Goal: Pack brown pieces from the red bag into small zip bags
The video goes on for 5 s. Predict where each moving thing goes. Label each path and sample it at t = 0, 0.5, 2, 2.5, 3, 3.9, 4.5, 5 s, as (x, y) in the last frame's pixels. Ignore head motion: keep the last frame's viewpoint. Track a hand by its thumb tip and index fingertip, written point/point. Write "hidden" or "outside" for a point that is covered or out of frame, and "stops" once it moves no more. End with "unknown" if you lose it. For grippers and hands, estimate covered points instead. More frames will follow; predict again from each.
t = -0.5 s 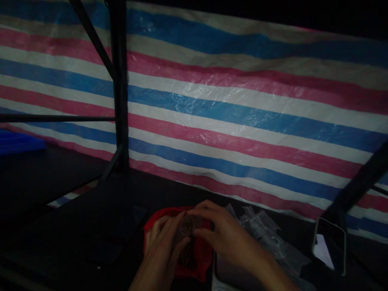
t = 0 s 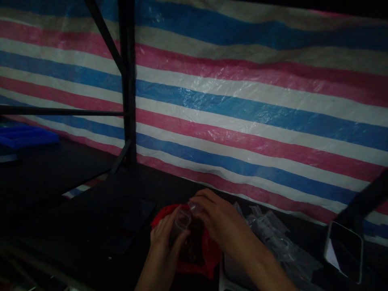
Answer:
small clear zip bag: (181, 223) (165, 247) (174, 225) (164, 237) (154, 248) (185, 229) (178, 210) (168, 233)
small clear plastic scoop cup: (195, 208) (188, 214) (198, 209) (190, 221) (183, 233) (192, 222) (203, 215) (196, 225)
left hand: (182, 226)/(180, 210) (169, 239)/(171, 239) (173, 229)/(169, 212) unknown
right hand: (200, 209)/(185, 204) (200, 223)/(188, 221) (199, 216)/(185, 207) (196, 237)/(182, 234) (184, 244)/(175, 235) (200, 229)/(177, 225) (204, 220)/(194, 209) (197, 254)/(179, 250)

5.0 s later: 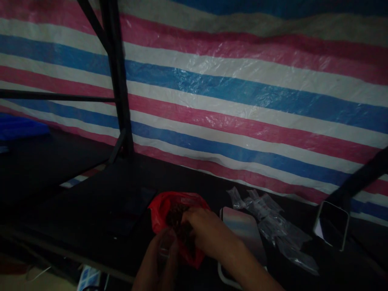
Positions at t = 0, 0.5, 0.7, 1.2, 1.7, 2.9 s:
small clear zip bag: (169, 215) (158, 242) (174, 221) (185, 209) hidden (184, 210)
small clear plastic scoop cup: (195, 207) (189, 216) (192, 202) (194, 203) (186, 205) (191, 205)
right hand: (197, 232)/(180, 230) (192, 225)/(184, 214) (195, 212)/(189, 200) (201, 203)/(182, 199) (193, 215)/(180, 210) (198, 208)/(176, 203)

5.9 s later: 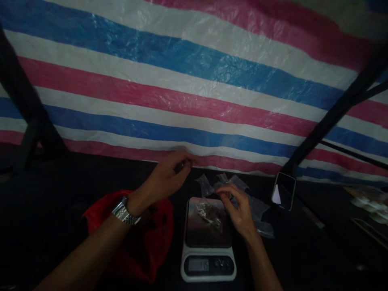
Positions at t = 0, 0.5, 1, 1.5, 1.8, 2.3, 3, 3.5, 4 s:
small clear zip bag: (210, 216) (208, 210) (180, 212) (145, 225) (144, 225) (147, 223) (200, 201) (213, 219) (213, 219)
left hand: (190, 164)/(197, 166) (167, 168)/(179, 170) (148, 160)/(161, 159) (141, 157)/(151, 157) (143, 158)/(152, 158) (144, 159)/(153, 159) (141, 157)/(150, 158) stops
right hand: (220, 193)/(215, 195) (208, 214)/(205, 201) (184, 211)/(179, 203) (161, 224)/(136, 214) (162, 224)/(135, 212) (163, 222)/(138, 212) (196, 201)/(203, 185) (226, 206)/(228, 202) (242, 210)/(239, 211)

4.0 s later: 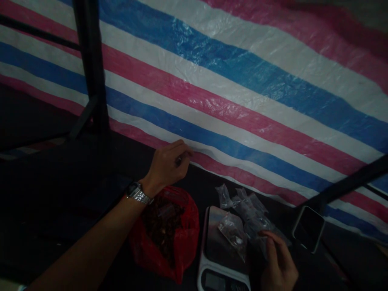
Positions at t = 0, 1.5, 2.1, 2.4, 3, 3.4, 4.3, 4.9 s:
small clear zip bag: (233, 235) (207, 218) (214, 182) (187, 162) (187, 158) (192, 164) (181, 155) (180, 154)
small clear plastic scoop cup: (167, 212) (167, 212) (167, 212) (167, 212) (183, 196) (201, 164) hidden (184, 190)
left hand: (184, 154)/(193, 158) (182, 153)/(191, 157) (207, 162)/(213, 160) (202, 151)/(200, 161) (200, 165)/(194, 163) (207, 174)/(207, 163) (192, 159)/(188, 157) (192, 157)/(187, 157)
right hand: (266, 236)/(260, 234) (214, 228)/(215, 214) (218, 181)/(221, 178) (191, 181)/(191, 175) (188, 202)/(180, 188) (208, 167)/(195, 155) (168, 206)/(154, 209) (193, 196)/(174, 191)

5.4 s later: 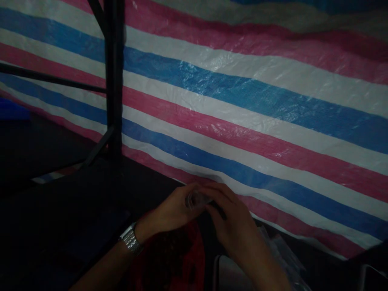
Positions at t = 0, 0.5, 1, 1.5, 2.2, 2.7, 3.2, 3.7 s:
small clear zip bag: (193, 201) (186, 187) (199, 200) (257, 280) outside outside outside (225, 230)
small clear plastic scoop cup: (203, 199) (189, 220) (185, 231) (180, 243) stops
left hand: (208, 206)/(209, 197) (198, 196)/(192, 189) (208, 215)/(205, 192) (205, 204)/(204, 169) (201, 193)/(200, 170) (201, 193)/(202, 173) (199, 192)/(201, 173) (215, 217)/(217, 196)
right hand: (211, 203)/(196, 191) (190, 227)/(182, 207) (198, 204)/(197, 197) (247, 264)/(250, 264) (256, 246)/(270, 267) (258, 266)/(257, 271) (244, 286)/(221, 249) (227, 223)/(221, 213)

